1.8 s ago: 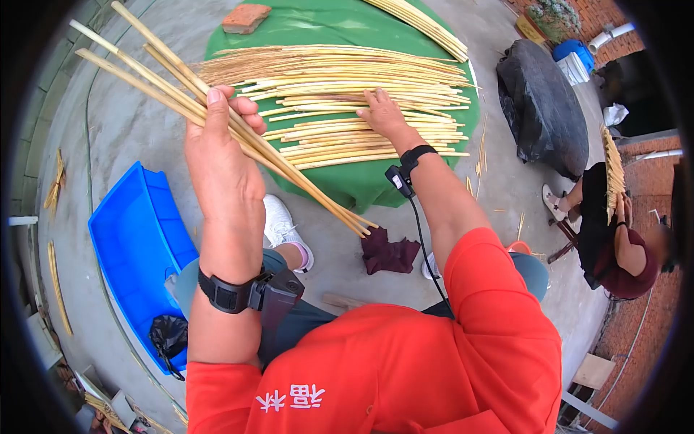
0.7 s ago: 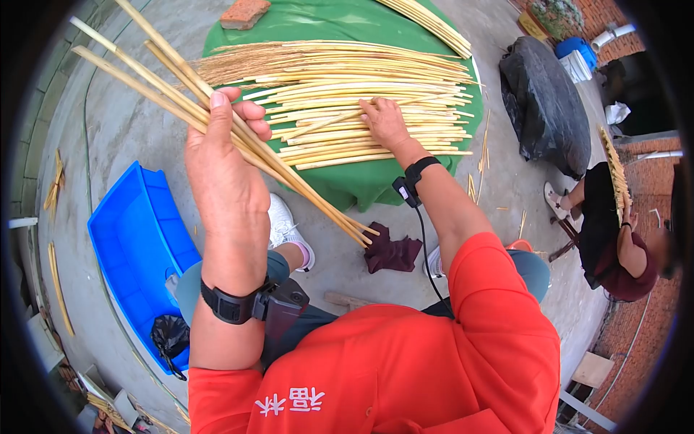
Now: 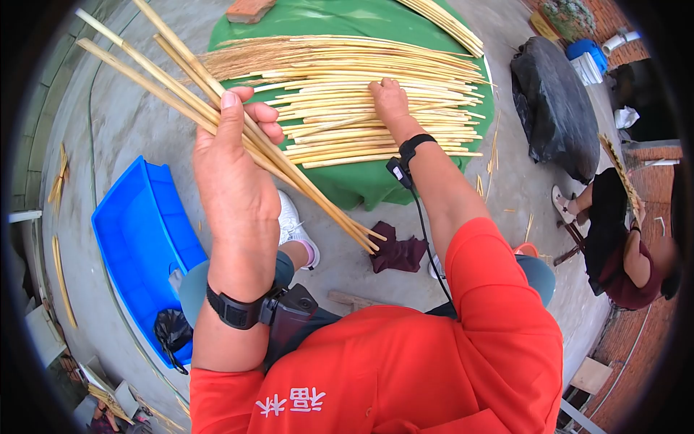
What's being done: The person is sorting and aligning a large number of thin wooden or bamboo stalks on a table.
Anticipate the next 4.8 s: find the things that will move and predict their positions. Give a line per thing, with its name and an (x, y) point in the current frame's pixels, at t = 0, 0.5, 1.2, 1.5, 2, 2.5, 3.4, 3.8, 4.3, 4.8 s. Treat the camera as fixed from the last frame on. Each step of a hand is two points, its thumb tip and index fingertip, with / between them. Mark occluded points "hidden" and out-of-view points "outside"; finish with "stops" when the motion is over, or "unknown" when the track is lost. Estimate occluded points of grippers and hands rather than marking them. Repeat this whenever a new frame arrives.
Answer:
bundle of pale yellow stalks: (241, 135) (243, 132) (270, 126) (258, 103) (403, 89) (469, 103) (232, 145) (230, 118) (218, 129) (215, 130)
single pale yellow stalk: hidden (368, 91) (332, 17) (265, 88) hidden hidden hidden hidden hidden hidden
left hand: (227, 94)/(245, 90) (230, 91)/(251, 90) (260, 83)/(274, 79) (268, 83)/(279, 68) (462, 113)/(454, 87) (488, 147)/(442, 48) (225, 58)/(257, 82) (239, 65)/(270, 81) (224, 76)/(259, 92) (223, 77)/(260, 96)
right hand: (378, 92)/(373, 88) (370, 93)/(373, 89) (386, 60)/(388, 52) (322, 131)/(321, 119) (358, 143)/(370, 122) (419, 119)/(416, 120) (380, 117)/(389, 96) (368, 95)/(376, 77) (368, 84)/(372, 68) (367, 94)/(372, 77)

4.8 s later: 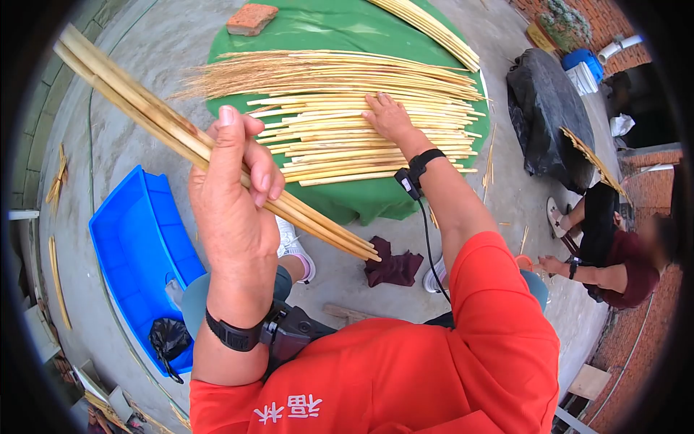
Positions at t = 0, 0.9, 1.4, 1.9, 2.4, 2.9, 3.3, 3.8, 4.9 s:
bundle of pale yellow stalks: (215, 159) (227, 154) (226, 157) (229, 154) (227, 156) (306, 151) (362, 197) (282, 160) (257, 163)
single thin tan stalk: hidden hidden hidden hidden (376, 74) (410, 148) (411, 189) hidden hidden
left hand: (222, 107)/(258, 126) (233, 108)/(264, 127) (235, 109)/(266, 128) (239, 109)/(269, 128) (238, 108)/(266, 126) (318, 98)/(340, 83) (367, 132)/(397, 127) (275, 100)/(305, 96) (274, 97)/(301, 109)
right hand: (363, 111)/(369, 94) (372, 89)/(369, 88) (372, 93)/(372, 86) (374, 87)/(371, 84) (390, 80)/(381, 75) (383, 86)/(364, 59) (379, 149)/(353, 123) (351, 228)/(369, 173) (369, 163)/(375, 136)

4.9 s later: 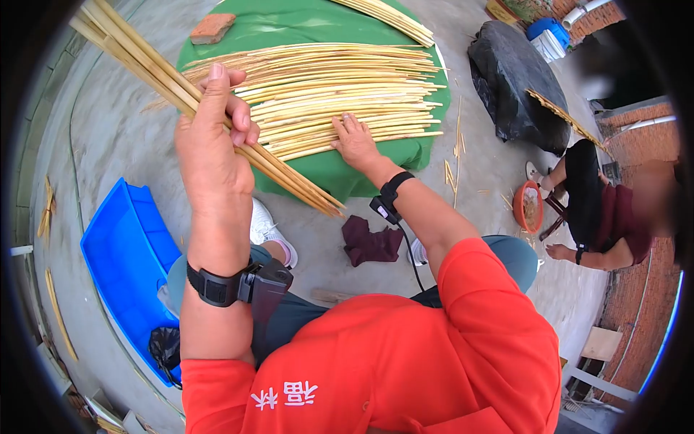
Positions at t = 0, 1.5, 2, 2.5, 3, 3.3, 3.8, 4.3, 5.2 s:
bundle of pale yellow stalks: (208, 116) (245, 113) (246, 113) (282, 96) (299, 69) (294, 86) (284, 143) (283, 134) (289, 143)
left hand: (216, 63)/(240, 73) (260, 59)/(279, 73) (264, 62)/(282, 76) (291, 62)/(302, 80) (299, 48)/(307, 64) (303, 56)/(310, 70) (292, 68)/(300, 77) (305, 83)/(309, 93) (311, 84)/(312, 92)
right hand: (333, 140)/(335, 115) (348, 183)/(351, 148) (349, 183)/(351, 149) (349, 180)/(343, 153) (389, 152)/(387, 134) (463, 198)/(454, 175) (499, 288)/(508, 269) (443, 310)/(434, 307) (434, 314)/(426, 313)

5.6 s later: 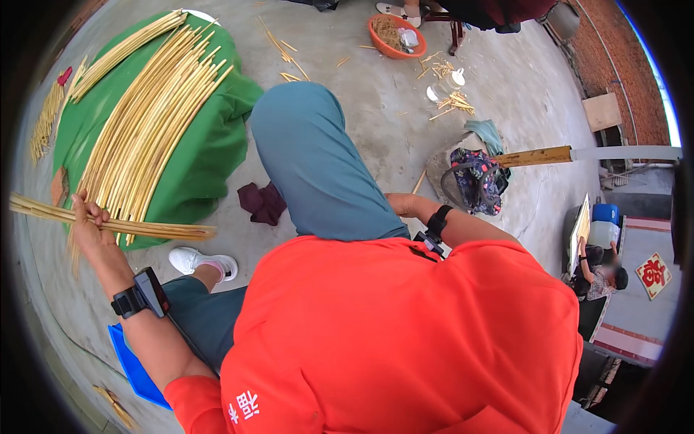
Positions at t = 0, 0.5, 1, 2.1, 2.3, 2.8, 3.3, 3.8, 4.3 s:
bundle of pale yellow stalks: (103, 222) (97, 221) (102, 190) (255, 74) (234, 84) (221, 95) (205, 105) (179, 102) (122, 160)
left hand: (73, 192)/(84, 187) (70, 191)/(80, 187) (87, 169)/(100, 169) (189, 371)/(191, 370) (215, 370)/(218, 369) (210, 381)/(214, 377) (194, 375)/(198, 373) (48, 219)/(59, 192) (111, 138)/(135, 125)
right hand: (370, 210)/(365, 210) (337, 42)/(311, 45) (153, 234)/(142, 212) (232, 61)/(229, 75) (212, 73)/(206, 90) (198, 85)/(196, 100) (181, 108)/(190, 114) (177, 129)/(188, 131) (174, 205)/(180, 198)

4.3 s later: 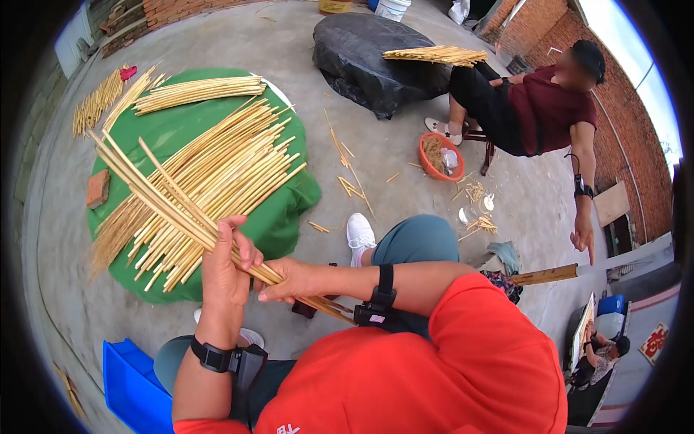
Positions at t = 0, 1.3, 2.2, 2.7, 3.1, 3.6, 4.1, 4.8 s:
bundle of pale yellow stalks: (217, 239) (118, 268) (116, 264) (116, 261) (115, 264) stops
left hand: (219, 218)/(241, 214) (105, 242)/(127, 240) (108, 246)/(128, 243) (110, 245)/(130, 240) unknown
right hand: (260, 296)/(263, 290) (210, 178)/(212, 166) (203, 172)/(199, 165) (196, 165)/(191, 160) (203, 166)/(202, 166) (192, 160)/(183, 153) (201, 167)/(198, 165) (201, 172)/(200, 169)

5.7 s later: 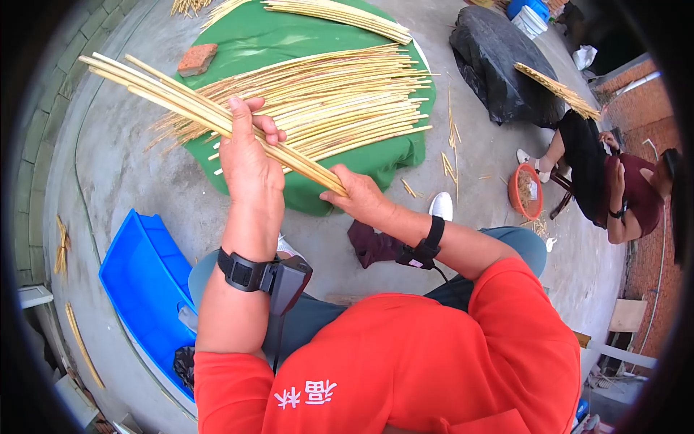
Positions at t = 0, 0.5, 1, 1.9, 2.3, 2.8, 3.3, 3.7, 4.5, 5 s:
bundle of pale yellow stalks: (222, 125) (288, 120) (297, 123) (289, 136) (288, 153) (306, 141) (298, 146) (269, 136) (201, 140) (205, 137)
left hand: (232, 97)/(260, 101) (306, 113)/(313, 103) (309, 114)/(318, 102) (250, 90)/(262, 97) (234, 106)/(247, 112) (281, 104)/(293, 103) (283, 112)/(287, 114) (273, 116)/(281, 121) (216, 115)/(229, 123) (216, 119)/(234, 122)
right hand: (320, 202)/(328, 180) (348, 207)/(349, 208) (354, 217)/(341, 229) (423, 169)/(392, 182) (383, 206)/(382, 181) (363, 226)/(367, 218) (371, 236)/(374, 225) (364, 244)/(365, 243) (335, 85)/(332, 78) (322, 81)/(319, 78)

